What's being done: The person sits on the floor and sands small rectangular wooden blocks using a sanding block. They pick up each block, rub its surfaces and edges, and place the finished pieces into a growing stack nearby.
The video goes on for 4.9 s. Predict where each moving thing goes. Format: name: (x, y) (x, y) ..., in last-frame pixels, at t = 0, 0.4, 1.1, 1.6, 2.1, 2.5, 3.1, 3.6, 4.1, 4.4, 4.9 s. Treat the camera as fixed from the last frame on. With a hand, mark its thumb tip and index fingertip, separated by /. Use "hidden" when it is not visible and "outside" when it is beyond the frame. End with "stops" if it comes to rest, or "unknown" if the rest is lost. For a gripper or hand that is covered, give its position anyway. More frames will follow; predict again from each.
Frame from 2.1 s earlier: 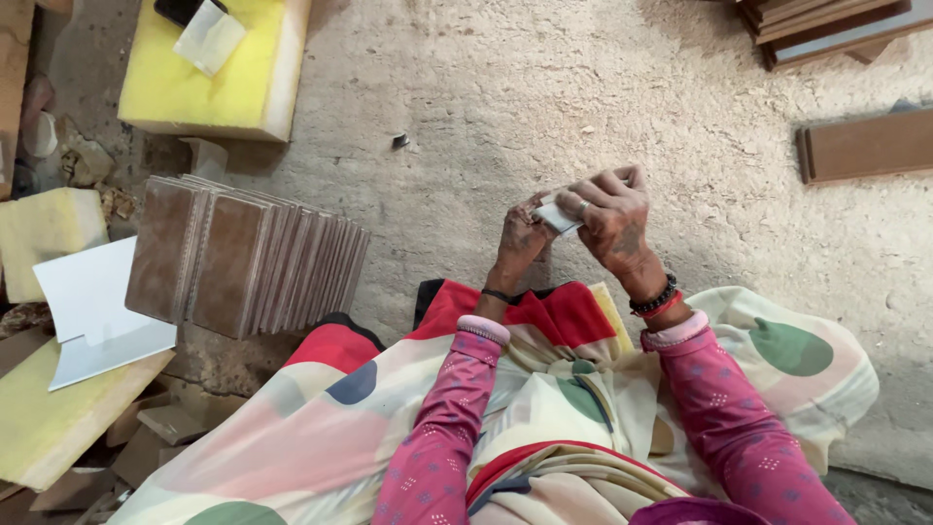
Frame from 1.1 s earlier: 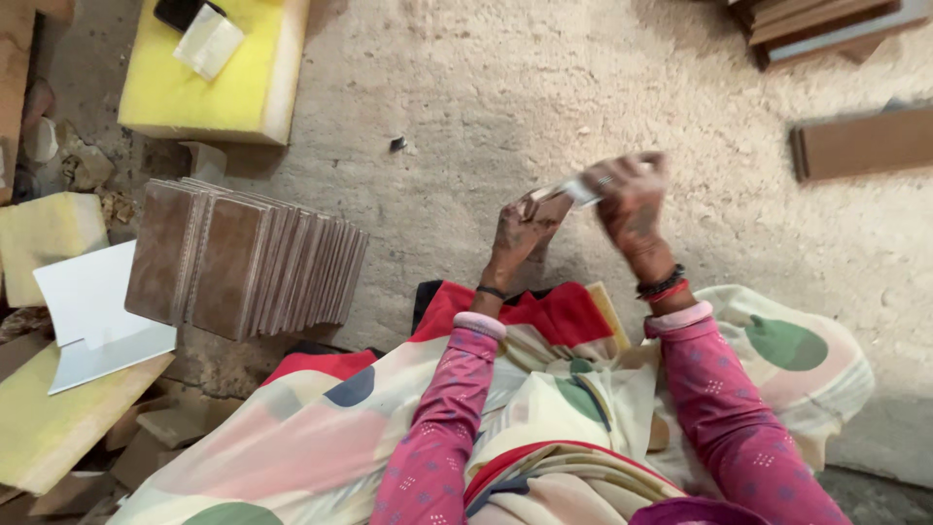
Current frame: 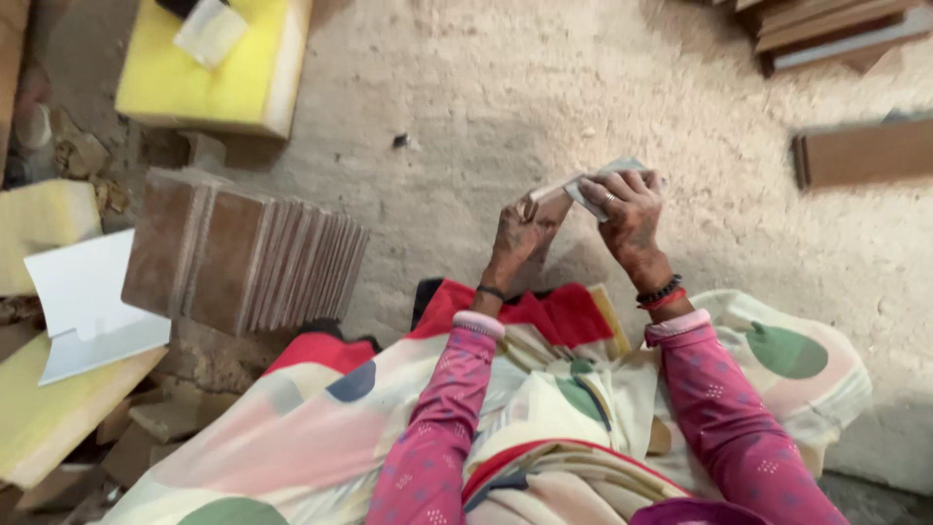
grey-white sanding block: (605, 187) (601, 188) (600, 194) (579, 180) (544, 200) (603, 180) (671, 155) (661, 151) (656, 150) stops
dusty brown rectangular block: (558, 201) (560, 202) (518, 220) (536, 209) (527, 217) (559, 201) (345, 135) (244, 215) (221, 242) stops
left hand: (561, 221)/(557, 201) (536, 201)/(547, 195) (519, 214)/(517, 194) (531, 214)/(508, 186) (530, 223)/(518, 207) (545, 211)/(524, 190) (333, 138)/(297, 136) (242, 227)/(210, 252) (294, 211)/(277, 184) (309, 211)/(290, 187) (182, 199)/(134, 225)
right hand: (586, 198)/(576, 187) (572, 200)/(569, 193) (617, 185)/(609, 177) (596, 199)/(587, 188) (557, 206)/(556, 172) (612, 187)/(610, 176) (652, 154)/(648, 155) (651, 156)/(640, 155) (647, 162)/(638, 161) (644, 162)/(640, 164) (645, 173)/(641, 170)

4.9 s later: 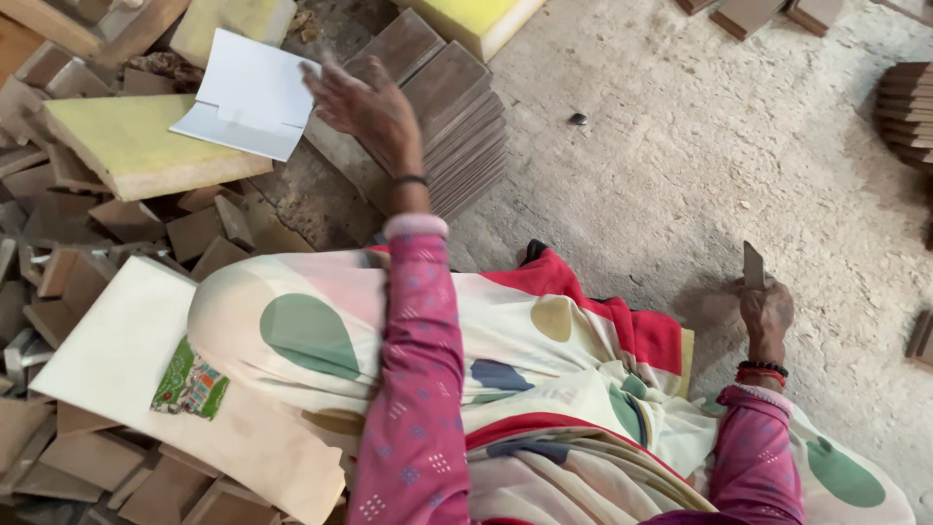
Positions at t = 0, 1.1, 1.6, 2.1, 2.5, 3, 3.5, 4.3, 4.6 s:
grey-white sanding block: (754, 268) (784, 290) (786, 336) (747, 335) (732, 323) (728, 324) (735, 343) (728, 342) (726, 342)
fanned stack of brown blocks: (907, 111) (907, 111) (907, 111) (907, 111) (907, 111) (907, 111) (907, 111) outside (929, 145)
left hand: (372, 58)/(322, 54) (645, 192)/(660, 187) (662, 249)/(665, 249) (721, 255)/(735, 250) (727, 278)/(738, 276) (810, 183)/(806, 207) (874, 118)/(839, 155) (879, 109)/(876, 120) (844, 114)/(841, 126)
right hand: (738, 278)/(735, 275) (770, 287)/(779, 279) (798, 328)/(789, 327) (755, 326)/(729, 328) (742, 318)/(718, 320) (737, 317)/(715, 318) (743, 337)/(721, 337) (736, 337)/(711, 337) (733, 334)/(713, 334)

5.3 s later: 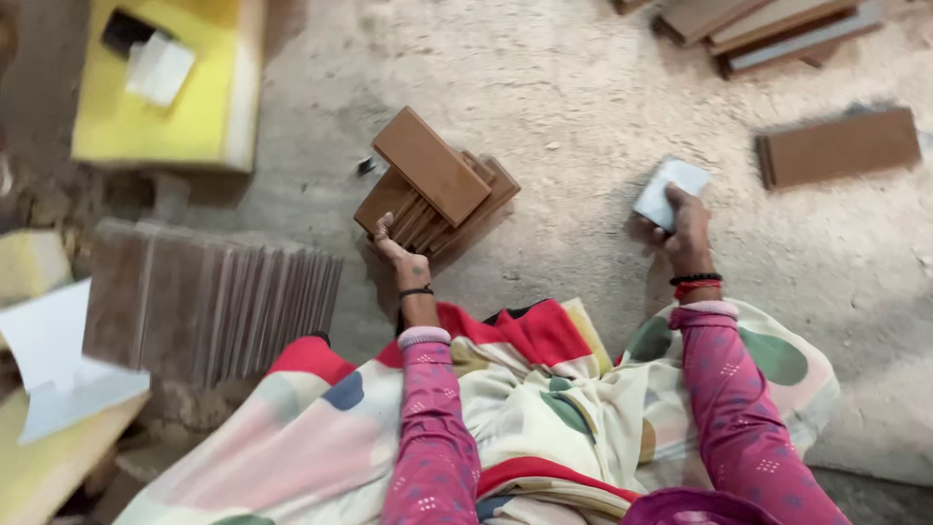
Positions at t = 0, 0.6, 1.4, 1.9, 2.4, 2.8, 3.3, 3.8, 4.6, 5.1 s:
grey-white sanding block: (669, 194) (688, 182) (625, 208) (645, 185) (576, 204) (615, 142) (600, 140) (596, 143) (559, 214) (574, 203)
brown rectangular block: (432, 165) (424, 158) (420, 154) (565, 190) (570, 190) (580, 196) (577, 202) (579, 200) (593, 189) (596, 185)
fanned stack of brown blocks: (436, 209) (416, 206) stops
left hand: (380, 212)/(386, 206) (443, 196)/(389, 193) (453, 168)/(390, 166) (547, 199)/(532, 177) (541, 234)/(539, 217) (550, 235)/(548, 226) (545, 241)/(546, 231) (549, 239)/(551, 232) (553, 238)/(546, 227) (555, 234)/(559, 229)
right hand: (671, 181)/(660, 187) (684, 168)/(684, 166) (616, 202)/(625, 196) (646, 188)/(651, 180) (573, 239)/(579, 205) (609, 167)/(607, 143) (590, 169)/(587, 144) (584, 167)/(580, 146) (569, 224)/(565, 198) (575, 221)/(562, 197)

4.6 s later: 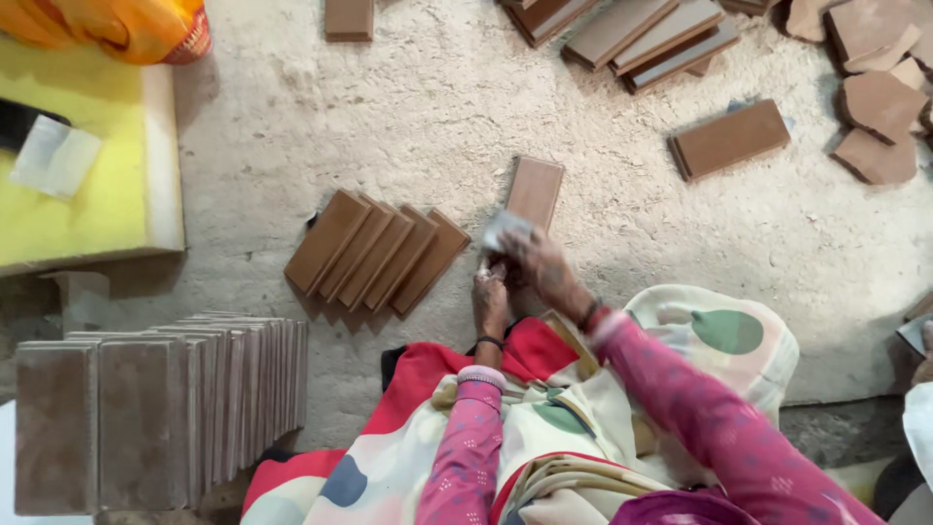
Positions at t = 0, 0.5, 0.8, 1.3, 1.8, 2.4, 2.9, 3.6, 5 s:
grey-white sanding block: (507, 233) (519, 220) (550, 158) (548, 163) (542, 174) (549, 153) (557, 167) (541, 153) (635, 193)
brown rectangular block: (531, 204) (533, 200) (528, 207) (530, 211) (538, 214) (538, 207) (537, 205) (533, 211) (551, 210)
left hand: (504, 256)/(494, 247) (506, 252)/(506, 246) (506, 253)/(505, 246) (509, 251)/(509, 246) (519, 249)/(516, 244) (514, 250)/(515, 245) (512, 252)/(515, 248) (511, 240)/(521, 247) (550, 259)/(554, 269)
right hand: (517, 241)/(509, 217) (525, 237)/(508, 217) (546, 170)/(542, 162) (543, 187)/(532, 168) (540, 193)/(525, 179) (553, 170)/(537, 156) (561, 179)/(545, 171) (533, 172)/(530, 155) (648, 182)/(643, 173)

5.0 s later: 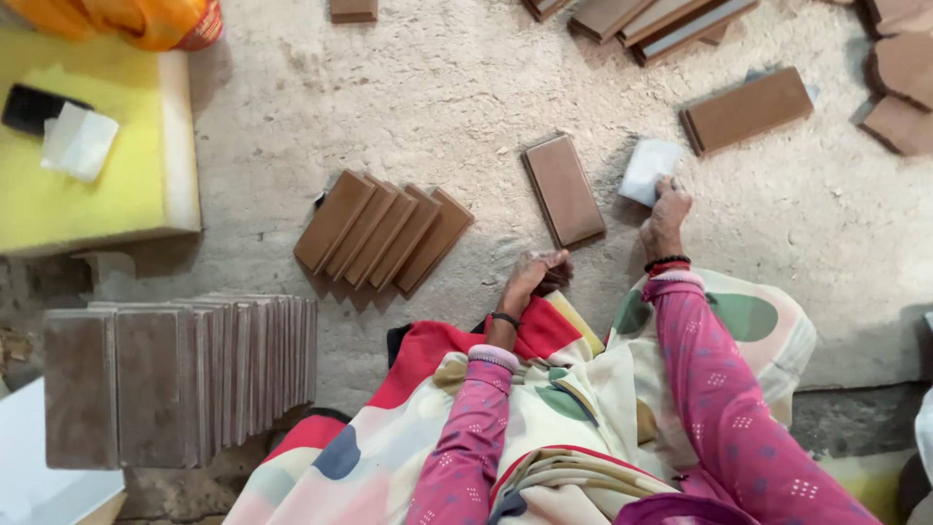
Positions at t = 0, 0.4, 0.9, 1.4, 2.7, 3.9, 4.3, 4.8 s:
grey-white sanding block: (650, 172) (638, 173) (637, 158) (592, 160) (526, 152) (535, 170) (544, 143) (562, 159)
brown rectangular block: (563, 191) (562, 200) (563, 222) (527, 195) (537, 208) (541, 201) stops
left hand: (561, 241)/(565, 252) (574, 182)/(541, 125) (552, 202)/(531, 178) (517, 214)/(503, 206) (538, 241)/(531, 233) (536, 242)/(528, 232) (530, 243)/(524, 238) (533, 243)/(523, 238)
right hand: (663, 160)/(659, 151) (653, 165)/(646, 165) (651, 144)/(646, 142) (606, 161)/(599, 143) (528, 180)/(512, 157) (542, 193)/(525, 169) (552, 167)/(536, 148) (565, 172)/(555, 158)

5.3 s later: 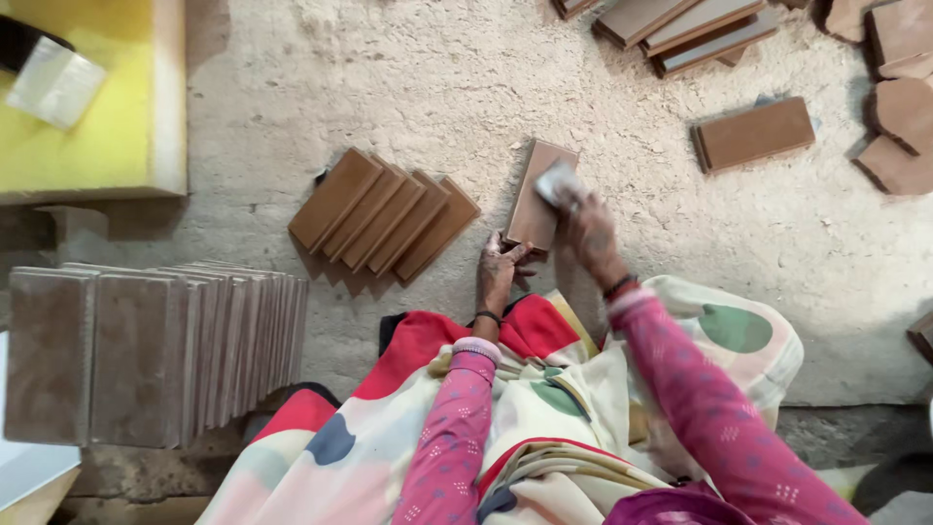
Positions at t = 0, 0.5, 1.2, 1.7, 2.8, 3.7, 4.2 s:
grey-white sanding block: (560, 185) (540, 216) (548, 165) (548, 217) (532, 235) (551, 151) (597, 196)
brown rectangular block: (539, 198) (547, 190) (541, 195) (544, 191) (545, 190) (534, 187) (538, 173)
left hand: (528, 243)/(520, 239) (525, 244)/(522, 231) (523, 240)/(523, 234) (517, 240)/(521, 228) (502, 239)/(509, 236) (501, 223)/(510, 222) (520, 206)/(520, 216)
right hand: (566, 206)/(549, 185) (554, 236)/(536, 209) (553, 187)/(537, 174) (563, 233)/(543, 214) (550, 255)/(527, 230) (553, 177)/(542, 160) (605, 188)/(603, 175)

